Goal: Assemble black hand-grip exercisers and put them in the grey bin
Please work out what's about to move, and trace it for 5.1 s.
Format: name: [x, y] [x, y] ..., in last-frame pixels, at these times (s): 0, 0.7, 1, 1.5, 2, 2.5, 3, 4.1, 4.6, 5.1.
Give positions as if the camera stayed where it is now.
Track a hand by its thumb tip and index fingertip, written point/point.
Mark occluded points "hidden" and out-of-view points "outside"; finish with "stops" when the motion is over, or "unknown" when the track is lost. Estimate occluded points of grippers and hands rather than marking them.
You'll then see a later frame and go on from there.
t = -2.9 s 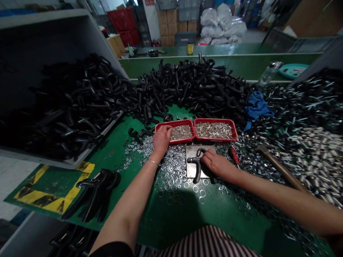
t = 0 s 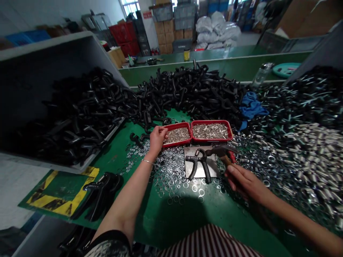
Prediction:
black hand-grip exerciser: [199, 163] [199, 163] [199, 163] [199, 162] [199, 163] [200, 163] [201, 163] [96, 189] [94, 196] [85, 197]
wooden-handled hammer: [235, 175] [241, 181] [241, 181] [236, 179] [235, 178] [237, 169] [222, 156] hidden hidden hidden
bunch of black hand-grip exercisers: [102, 193] [102, 193] [102, 193] [102, 193] [102, 193] [102, 193] [102, 193] [102, 193] [100, 199] [92, 200]
left hand: [166, 129]/[166, 130] [194, 146]/[191, 148] [194, 149]/[194, 147] [199, 147]/[200, 148] [199, 149]/[200, 149] [200, 154]/[200, 150] [200, 165]/[202, 162] [90, 197]/[87, 199] [88, 194]/[85, 207] [80, 205]/[94, 199]
right hand: [227, 167]/[225, 177] [238, 175]/[233, 182] [237, 173]/[236, 180] [232, 173]/[233, 181] [230, 173]/[231, 180] [237, 165]/[233, 171] [217, 153]/[220, 157] unknown

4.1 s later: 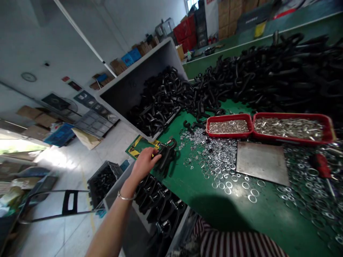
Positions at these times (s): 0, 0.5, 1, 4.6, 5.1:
black hand-grip exerciser: [164, 153] [160, 158] [155, 156] hidden hidden
bunch of black hand-grip exercisers: [168, 157] [163, 161] [160, 160] hidden hidden
black grip handle: hidden hidden hidden [198, 118] [220, 155]
left hand: [163, 156]/[161, 156] [160, 154]/[157, 162] [157, 159]/[161, 159] [205, 113]/[197, 113] [218, 154]/[223, 151]

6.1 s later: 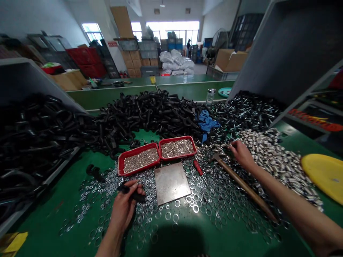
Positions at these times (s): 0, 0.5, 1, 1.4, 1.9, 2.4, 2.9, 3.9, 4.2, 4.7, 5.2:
black grip handle: [132, 193] [152, 190] [161, 193] [161, 196] [157, 192] [168, 186] [148, 191] [165, 193] [163, 187] [170, 187] [166, 180]
silver metal spring: [230, 146] [171, 179] [171, 188] [171, 190] [178, 182] [176, 181] [144, 172] [164, 187] [157, 180] [161, 170] [155, 166]
black-knobbed adjusting screw: hidden hidden hidden hidden hidden hidden hidden hidden hidden [210, 138] [172, 164]
left hand: [137, 186]/[136, 181] [159, 182]/[159, 181] [169, 186]/[169, 184] [169, 189]/[169, 187] [164, 192]/[161, 179] [174, 187]/[170, 179] [150, 175]/[153, 177] [168, 186]/[170, 186] [163, 177]/[165, 181] [167, 170]/[168, 175] [161, 162]/[163, 165]
right hand: [227, 146]/[228, 146] [175, 178]/[175, 177] [171, 186]/[174, 185] [173, 184]/[173, 185] [179, 182]/[179, 179] [175, 180]/[177, 178] [178, 208]/[178, 211] [173, 192]/[173, 189] [186, 179]/[185, 179] [213, 144]/[213, 144] [174, 165]/[176, 160]

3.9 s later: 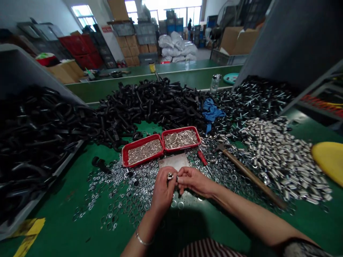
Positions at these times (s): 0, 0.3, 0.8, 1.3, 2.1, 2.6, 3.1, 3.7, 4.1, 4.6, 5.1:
black grip handle: [171, 181] [169, 176] [176, 176] [172, 169] [168, 173] [167, 163] [167, 163] [167, 164] [168, 164] [169, 164] [170, 168]
silver metal spring: [170, 176] [163, 169] [166, 160] [161, 155] [161, 154] [163, 156] [165, 156] stops
black-knobbed adjusting screw: hidden hidden [216, 128] [180, 153] [177, 159] [177, 163] [177, 164] [176, 164] stops
left hand: [175, 175]/[177, 175] [169, 167]/[171, 171] [172, 159]/[174, 164] [166, 152]/[169, 154] [166, 154]/[169, 156] [166, 156]/[168, 158] stops
right hand: [180, 180]/[179, 178] [192, 168]/[191, 169] [219, 134]/[219, 134] [180, 154]/[181, 150] [176, 162]/[175, 161] [173, 157]/[176, 175] [174, 160]/[175, 180] [173, 164]/[175, 173] [172, 166]/[175, 176] [171, 166]/[176, 175] [171, 166]/[174, 171]

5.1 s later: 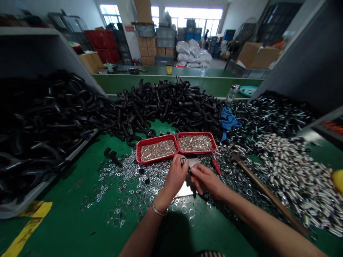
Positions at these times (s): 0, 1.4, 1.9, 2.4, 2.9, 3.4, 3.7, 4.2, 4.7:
wooden-handled hammer: [257, 182] [254, 180] [255, 183] [253, 178] [224, 172] [220, 170] hidden hidden hidden
black grip handle: [187, 172] [185, 177] [185, 177] [186, 177] [186, 177] [186, 179] [183, 178] [194, 170] [199, 173]
black hooked grip handle: [113, 156] [113, 156] [113, 156] [113, 156] [113, 156] [113, 156] [110, 157] [115, 156] [191, 176]
silver metal spring: [183, 160] [193, 169] [193, 169] [192, 170] [192, 169] [194, 171] [188, 170] [203, 165] [204, 164]
black-knobbed adjusting screw: [190, 171] [192, 183] [192, 183] [190, 184] [190, 182] [193, 185] [190, 184] hidden hidden
left hand: [186, 160]/[187, 161] [189, 145]/[189, 146] [190, 153]/[191, 151] [187, 167]/[184, 171] [196, 183]/[185, 160] [185, 182]/[173, 160] [119, 155]/[110, 161] [127, 156]/[121, 153] [202, 179]/[196, 169]
right hand: [190, 170]/[191, 176] [247, 173]/[248, 173] [243, 169]/[247, 171] [242, 165]/[241, 172] [217, 175]/[213, 174] [214, 171]/[213, 164] [199, 173]/[189, 170] [202, 167]/[201, 163] [203, 162]/[198, 169]

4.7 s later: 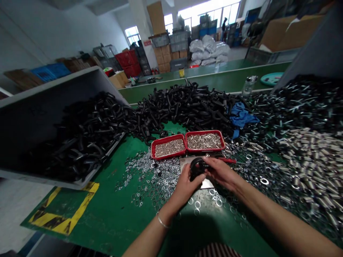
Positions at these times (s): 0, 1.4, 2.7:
black grip handle: [201, 168] [201, 184] [197, 180]
black hooked grip handle: [193, 170] [194, 183] [188, 175]
silver metal spring: [206, 159] [204, 175] [197, 172]
left hand: [201, 172]/[198, 164] [210, 195]/[195, 180] [179, 210]/[184, 202]
right hand: [203, 158]/[200, 164] [199, 177]/[200, 183] [203, 208]/[198, 207]

